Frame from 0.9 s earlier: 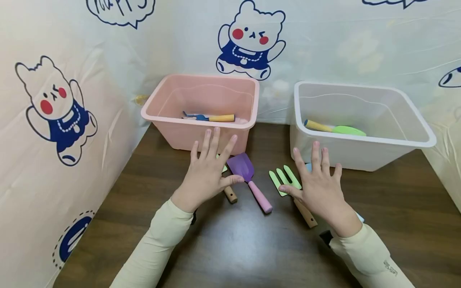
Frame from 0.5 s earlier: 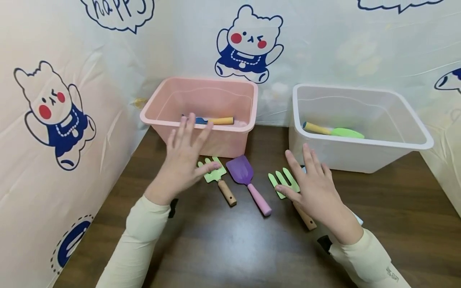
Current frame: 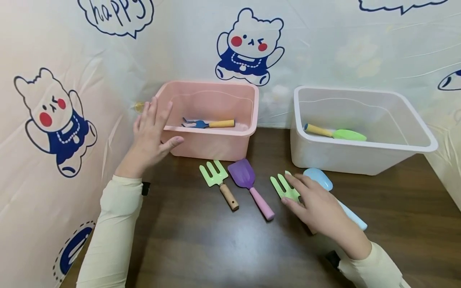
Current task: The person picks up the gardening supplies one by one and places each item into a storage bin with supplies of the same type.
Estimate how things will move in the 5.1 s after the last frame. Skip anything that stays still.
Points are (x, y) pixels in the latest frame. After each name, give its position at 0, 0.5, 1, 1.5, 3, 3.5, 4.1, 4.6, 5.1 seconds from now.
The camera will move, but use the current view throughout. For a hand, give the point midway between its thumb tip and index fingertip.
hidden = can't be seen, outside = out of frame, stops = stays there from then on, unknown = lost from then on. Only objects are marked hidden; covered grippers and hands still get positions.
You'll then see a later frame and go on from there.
green hand fork with wooden handle: (292, 198) (292, 198) (294, 200) (294, 192) (288, 150) (285, 138) (280, 126) (270, 121) (261, 119)
left hand: (170, 120) (147, 101) (152, 109) stops
right hand: (278, 188) (296, 218) (303, 223) (308, 207) (309, 163) (307, 149) (302, 136) (292, 130) (285, 125)

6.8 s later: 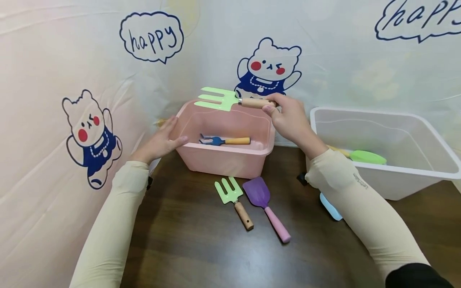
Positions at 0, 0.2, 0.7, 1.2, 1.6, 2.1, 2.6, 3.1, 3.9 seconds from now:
green hand fork with wooden handle: (237, 101) (230, 100) (217, 113) (220, 121) (218, 125) (215, 126) (213, 130) hidden hidden
right hand: (256, 104) (248, 102) (233, 114) (236, 122) (232, 126) (228, 125) (224, 124) (229, 120) (269, 152)

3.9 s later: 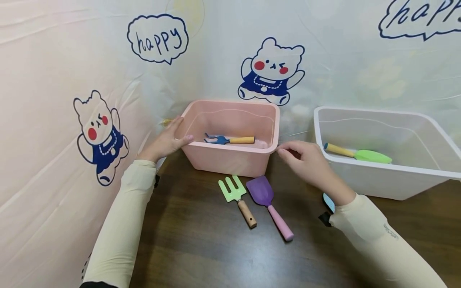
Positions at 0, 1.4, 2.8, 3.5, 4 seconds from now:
green hand fork with wooden handle: (239, 199) (238, 199) (227, 197) (236, 185) (252, 167)
right hand: (272, 151) (238, 212) (238, 211) (250, 190) (270, 170)

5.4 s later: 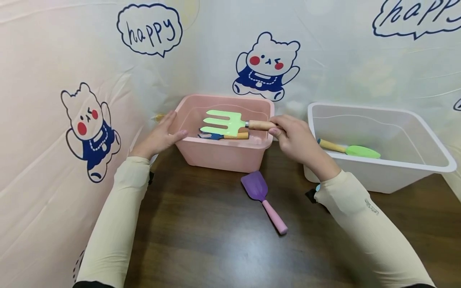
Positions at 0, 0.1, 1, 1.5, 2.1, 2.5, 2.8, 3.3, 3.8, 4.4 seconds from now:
green hand fork with wooden handle: (243, 124) (244, 123) (240, 117) (238, 119) (237, 125) (234, 125) (233, 136) (235, 141) stops
right hand: (262, 127) (261, 126) (257, 121) (254, 122) (251, 125) (248, 127) (241, 130) (249, 126) (259, 148) (263, 174)

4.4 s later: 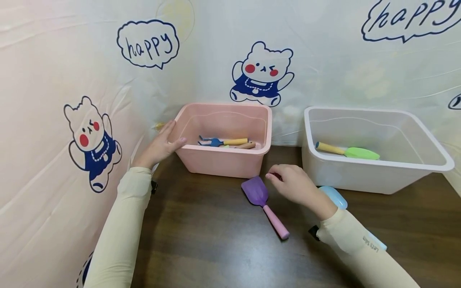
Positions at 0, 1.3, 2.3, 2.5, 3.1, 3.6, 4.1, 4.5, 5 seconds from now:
right hand: (261, 178) (256, 197) (253, 211) (254, 211) (263, 220) (267, 216) (271, 211) (268, 204) (265, 201)

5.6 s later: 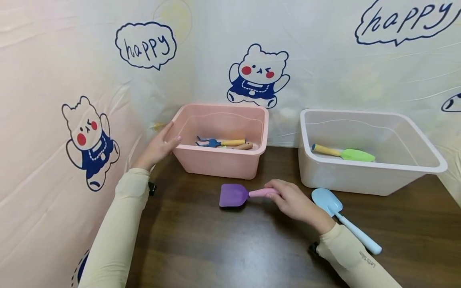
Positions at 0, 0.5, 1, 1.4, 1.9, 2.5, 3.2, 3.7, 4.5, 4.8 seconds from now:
purple shovel with pink handle: (249, 194) (242, 183) (240, 180) (240, 184) (243, 187) (245, 170) (244, 148) (243, 140) (241, 132) (244, 131)
right hand: (258, 193) (251, 180) (250, 177) (249, 181) (252, 183) (258, 167) (259, 145) (257, 137) (256, 130) (258, 129)

